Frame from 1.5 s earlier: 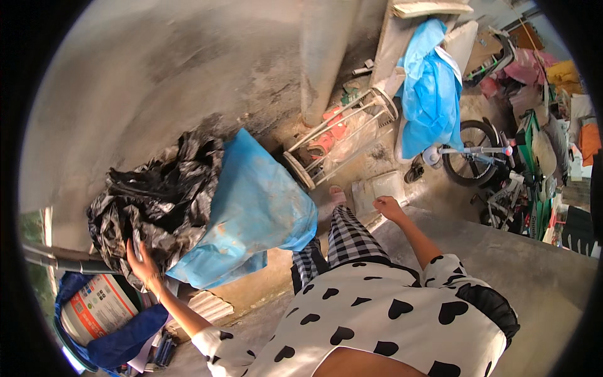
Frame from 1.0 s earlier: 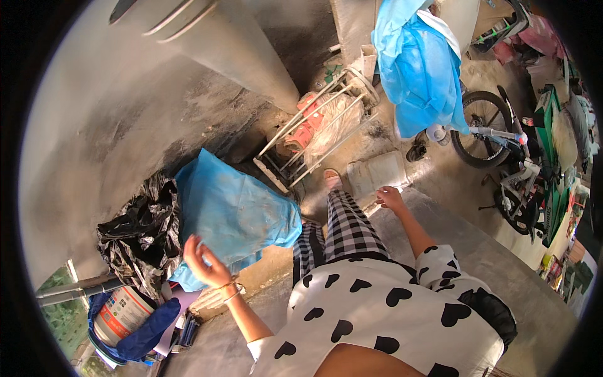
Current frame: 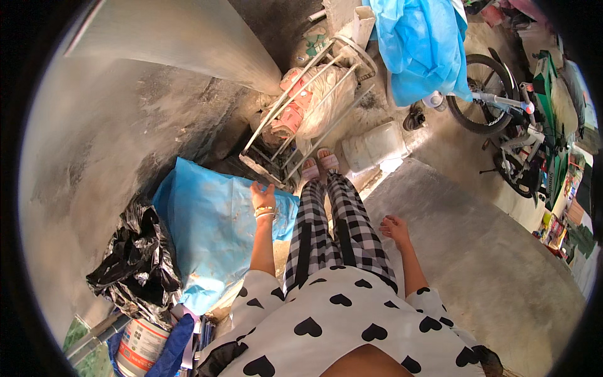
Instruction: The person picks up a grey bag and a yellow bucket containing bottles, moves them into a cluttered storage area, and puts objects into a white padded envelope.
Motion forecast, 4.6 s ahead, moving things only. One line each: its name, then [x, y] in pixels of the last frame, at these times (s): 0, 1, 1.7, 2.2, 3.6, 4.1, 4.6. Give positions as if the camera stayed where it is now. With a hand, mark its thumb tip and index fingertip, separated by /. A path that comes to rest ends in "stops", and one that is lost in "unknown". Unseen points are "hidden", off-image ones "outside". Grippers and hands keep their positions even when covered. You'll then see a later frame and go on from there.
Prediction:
white metal shoe rack: [306, 113] [308, 110] [312, 98] [304, 107] [301, 113] stops
left hand: [272, 184]/[256, 180] [271, 183]/[267, 180] stops
right hand: [386, 218]/[385, 217] [317, 154]/[312, 154] [322, 100]/[325, 98] [323, 98]/[322, 106] [271, 166]/[273, 164] stops

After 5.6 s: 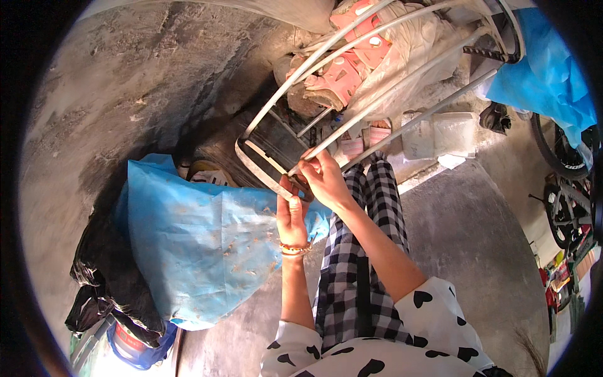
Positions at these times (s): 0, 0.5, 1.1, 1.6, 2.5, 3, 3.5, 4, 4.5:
white metal shoe rack: [366, 89] [370, 82] [373, 86] [371, 87] [371, 86] [371, 86] [370, 88] [370, 86] [349, 82]
left hand: [293, 197]/[284, 178] [297, 197]/[279, 176] [285, 183]/[273, 165] [282, 183]/[269, 166] [277, 182]/[274, 156] [277, 181]/[265, 161] [277, 180]/[267, 160] [280, 178]/[267, 157] [265, 183]/[256, 165]
right hand: [302, 162]/[304, 158] [354, 120]/[356, 118] [323, 56]/[320, 51] [323, 77]/[322, 69] [281, 137]/[277, 129] [279, 136]/[277, 130] [277, 141]/[277, 136] [281, 144]/[279, 128] [399, 175]/[395, 172]

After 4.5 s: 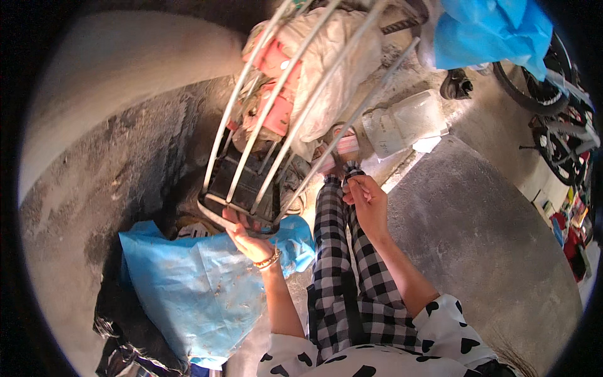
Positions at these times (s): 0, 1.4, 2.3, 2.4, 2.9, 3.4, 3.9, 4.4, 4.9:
white metal shoe rack: [287, 108] [279, 83] [279, 86] [289, 87] stops
white padded envelope: [405, 123] [408, 118] [443, 131] [448, 130] [484, 144] [514, 167] [540, 170] [559, 178] [561, 180]
left hand: [234, 225]/[225, 211] [210, 231]/[208, 218] [211, 226]/[203, 222] [218, 238]/[201, 233] [390, 193]/[376, 152] [385, 208]/[378, 151] [412, 196]/[402, 147] [466, 186]/[489, 172] [460, 217]/[479, 206]
right hand: [353, 183]/[350, 181] [427, 125]/[440, 114] [419, 179]/[418, 173] [420, 187]/[420, 177] [443, 215]/[448, 204] [456, 242]/[462, 233] [480, 246]/[487, 240] [521, 241]/[527, 238] [529, 229]/[537, 225]

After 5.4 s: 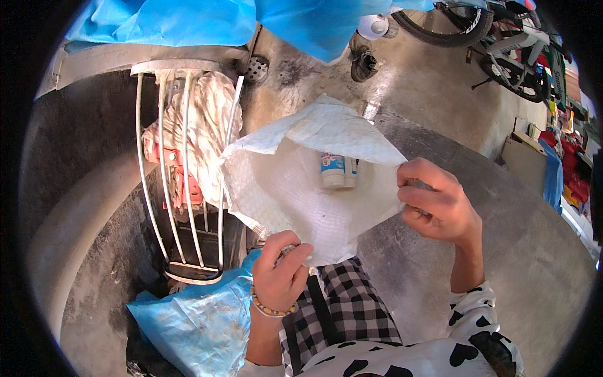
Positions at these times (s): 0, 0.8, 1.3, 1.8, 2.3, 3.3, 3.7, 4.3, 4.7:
white padded envelope: [311, 179] [263, 177] [212, 284] outside outside outside outside outside outside
left hand: [298, 261]/[308, 247] [273, 252]/[280, 238] [280, 338]/[283, 342] outside outside [249, 346]/[238, 326] [248, 331]/[234, 312] [209, 346]/[195, 334] [218, 335]/[200, 319]
right hand: [410, 204]/[411, 198] [381, 176]/[381, 168] [402, 289]/[414, 307] outside outside outside outside outside outside

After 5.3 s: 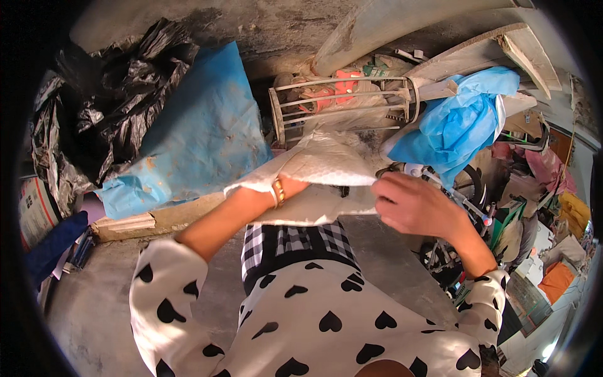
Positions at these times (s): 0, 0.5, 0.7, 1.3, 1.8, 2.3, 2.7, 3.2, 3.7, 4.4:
white padded envelope: [316, 179] [283, 190] [276, 192] [274, 189] [286, 165] [287, 167] [285, 178] [262, 196] [254, 206] [239, 208]
bunch of elastic hair ties: hidden hidden hidden hidden hidden hidden [309, 185] [289, 203] [280, 212] [270, 214]
left hand: [310, 173]/[321, 158] [266, 178]/[282, 158] [264, 181]/[282, 161] [290, 193]/[296, 176] [317, 164]/[319, 152] [305, 170]/[308, 160] [294, 190]/[301, 187] [276, 211]/[281, 210] [268, 220]/[271, 220] [264, 232]/[259, 226]
right hand: [386, 213]/[395, 210] [362, 216]/[368, 212] [356, 218]/[362, 213] [336, 221]/[343, 214] [341, 216]/[350, 213] [347, 205]/[355, 200] [368, 208]/[366, 204] [349, 222]/[353, 218] [334, 230]/[339, 229] [322, 234]/[323, 232]

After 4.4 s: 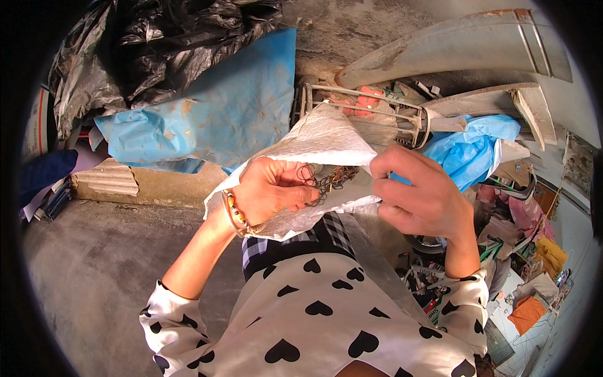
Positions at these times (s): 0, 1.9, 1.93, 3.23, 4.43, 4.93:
white padded envelope: [311, 162] [322, 165] [323, 165] [443, 240] [430, 291] [414, 294]
left hand: [314, 197]/[310, 190] [305, 181]/[293, 174] [300, 185]/[287, 175] [434, 245]/[439, 250] [459, 196]/[463, 194] [475, 203]/[477, 202]
right hand: [384, 200]/[394, 194] [391, 212]/[400, 207] [391, 213]/[401, 208] [431, 270]/[435, 270] [425, 312]/[423, 309] [407, 315]/[406, 313]

